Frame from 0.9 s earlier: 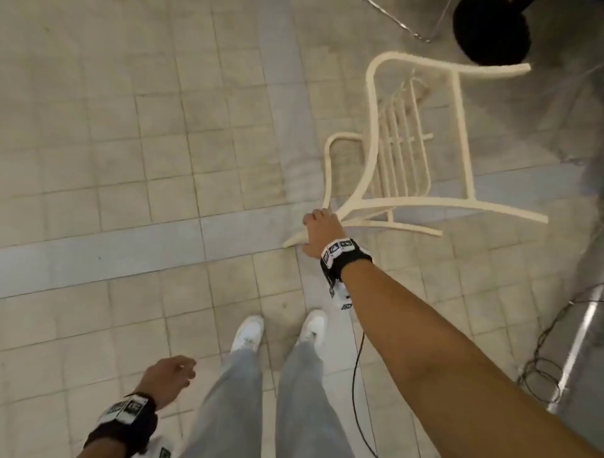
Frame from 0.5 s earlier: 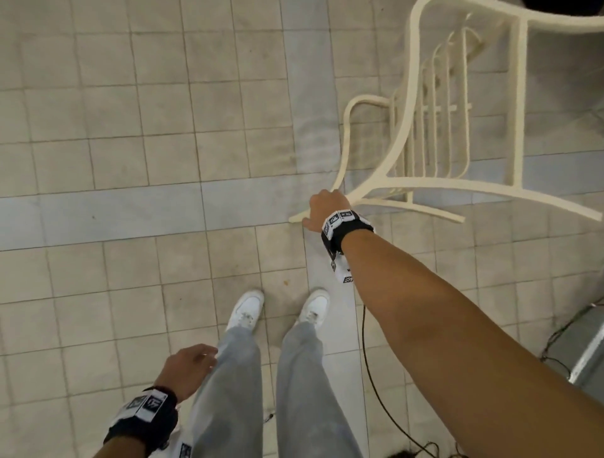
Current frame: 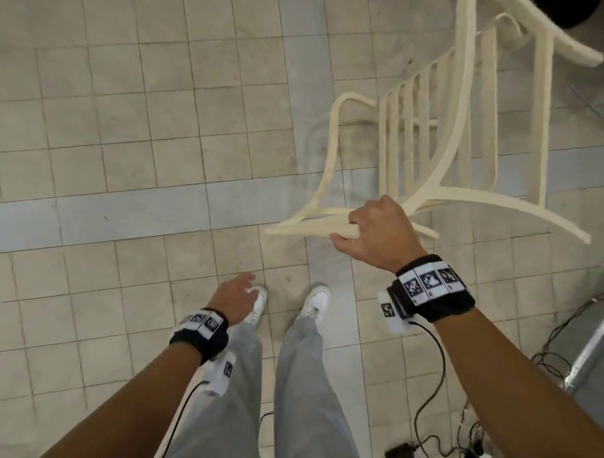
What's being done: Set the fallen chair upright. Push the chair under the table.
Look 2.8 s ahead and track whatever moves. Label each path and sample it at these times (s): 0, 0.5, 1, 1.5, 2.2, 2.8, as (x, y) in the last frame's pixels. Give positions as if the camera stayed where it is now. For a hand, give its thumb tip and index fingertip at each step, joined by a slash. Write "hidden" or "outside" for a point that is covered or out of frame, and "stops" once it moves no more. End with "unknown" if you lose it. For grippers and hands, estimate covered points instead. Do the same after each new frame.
cream slatted armchair: (420, 151) (427, 180) (468, 217) (477, 264) (498, 285) hidden
left hand: (255, 290)/(255, 279) (269, 242)/(271, 231) (294, 249)/(295, 230) (384, 303)/(378, 274) (383, 325)/(400, 295) unknown
right hand: (333, 233)/(360, 237) (355, 261)/(388, 273) (506, 356)/(533, 366) (537, 440)/(538, 418) (476, 402)/(502, 380) unknown

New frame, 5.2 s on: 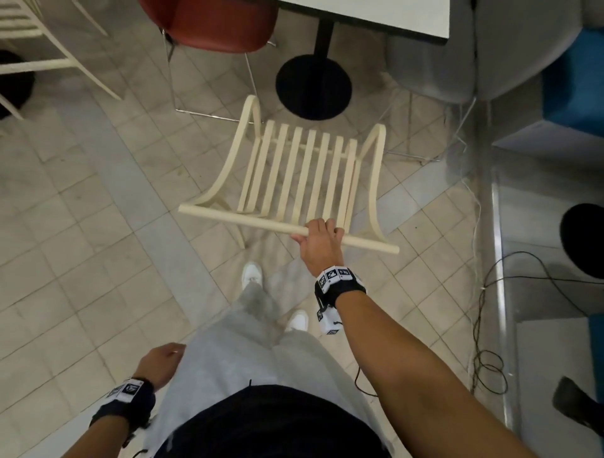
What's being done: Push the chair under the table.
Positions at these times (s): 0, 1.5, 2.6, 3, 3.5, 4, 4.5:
cream slatted armchair: (300, 184) (308, 93) (324, 60) (328, 44) (323, 43) stops
left hand: (183, 351)/(189, 352) (266, 125)/(262, 122) (281, 94)/(282, 87) (284, 74)/(282, 71) (279, 75)/(275, 68) stops
right hand: (294, 233)/(310, 235) (342, 146)/(350, 144) (361, 109)/(368, 112) (361, 89)/(368, 91) (356, 91)/(364, 92) stops

